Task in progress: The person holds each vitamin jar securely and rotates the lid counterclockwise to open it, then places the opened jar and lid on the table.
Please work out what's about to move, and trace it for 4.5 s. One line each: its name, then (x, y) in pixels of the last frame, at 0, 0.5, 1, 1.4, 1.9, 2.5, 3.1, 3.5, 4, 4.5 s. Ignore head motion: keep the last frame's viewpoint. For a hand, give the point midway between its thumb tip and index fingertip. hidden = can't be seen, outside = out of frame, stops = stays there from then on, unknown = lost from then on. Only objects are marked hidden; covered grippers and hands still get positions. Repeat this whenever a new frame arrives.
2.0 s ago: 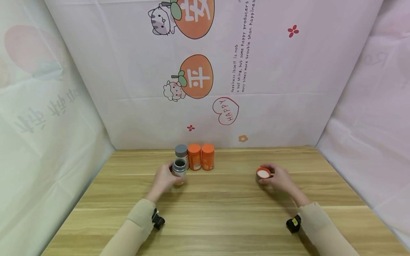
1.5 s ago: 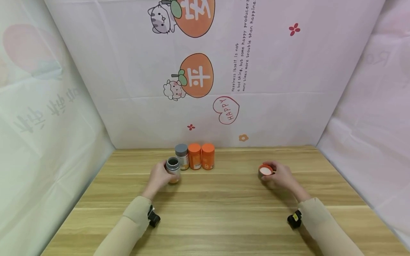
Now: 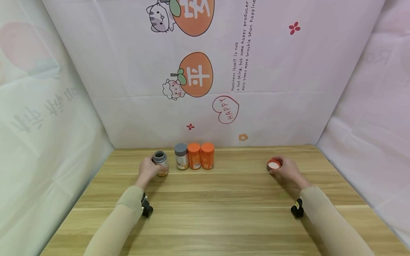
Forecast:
left hand: (167, 163) (165, 162) (164, 160) (163, 159) (163, 158) (163, 157) (163, 157) (161, 158) (158, 160) (157, 166)
right hand: (275, 164) (277, 163) (277, 161) (277, 160) (278, 159) (279, 159) (279, 159) (280, 160) (283, 163) (287, 168)

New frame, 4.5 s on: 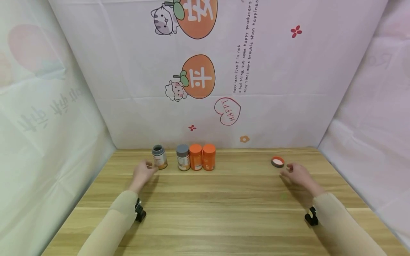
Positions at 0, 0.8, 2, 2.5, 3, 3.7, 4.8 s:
left hand: (159, 166) (167, 168) (181, 164) (185, 161) (187, 161) (188, 160) (189, 166)
right hand: (288, 169) (279, 176) (262, 176) (255, 173) (253, 173) (252, 173) (248, 175)

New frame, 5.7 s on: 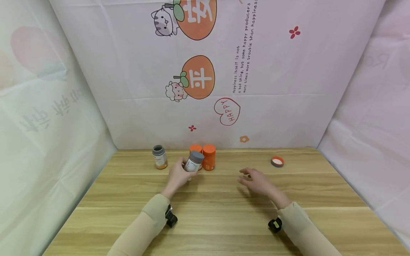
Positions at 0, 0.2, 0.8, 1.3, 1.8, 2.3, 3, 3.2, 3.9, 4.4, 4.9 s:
gray vitamin jar with white label: (192, 166) (196, 167) (204, 170) (209, 172) (213, 174) (217, 177) (221, 182) (222, 183) stops
gray screw lid: (197, 156) (201, 158) (212, 162) (217, 165) (222, 168) (225, 170) (231, 175) (232, 178) stops
left hand: (197, 169) (200, 170) (208, 174) (212, 176) (215, 178) (220, 182) (225, 186) (226, 187) stops
right hand: (243, 175) (242, 175) (241, 175) (240, 173) (236, 172) (233, 171) (230, 171) (230, 172) (232, 175) stops

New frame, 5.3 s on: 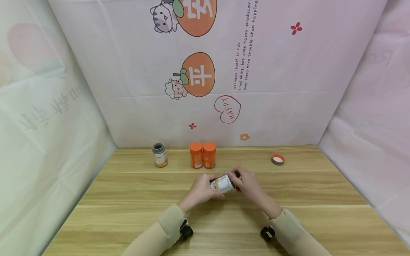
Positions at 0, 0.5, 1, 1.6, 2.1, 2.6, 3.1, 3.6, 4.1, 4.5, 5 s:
right hand: (233, 175) (233, 176) (232, 176) (233, 177) (235, 174) (235, 174) (235, 175) (235, 176) (236, 180) (237, 182) (238, 184)

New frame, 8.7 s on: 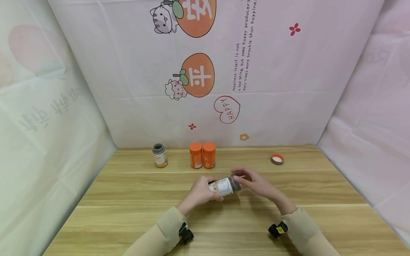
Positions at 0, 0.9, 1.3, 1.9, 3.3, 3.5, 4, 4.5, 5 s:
right hand: (237, 175) (237, 178) (237, 179) (238, 183) (236, 180) (237, 180) (236, 181) (237, 184) (236, 179)

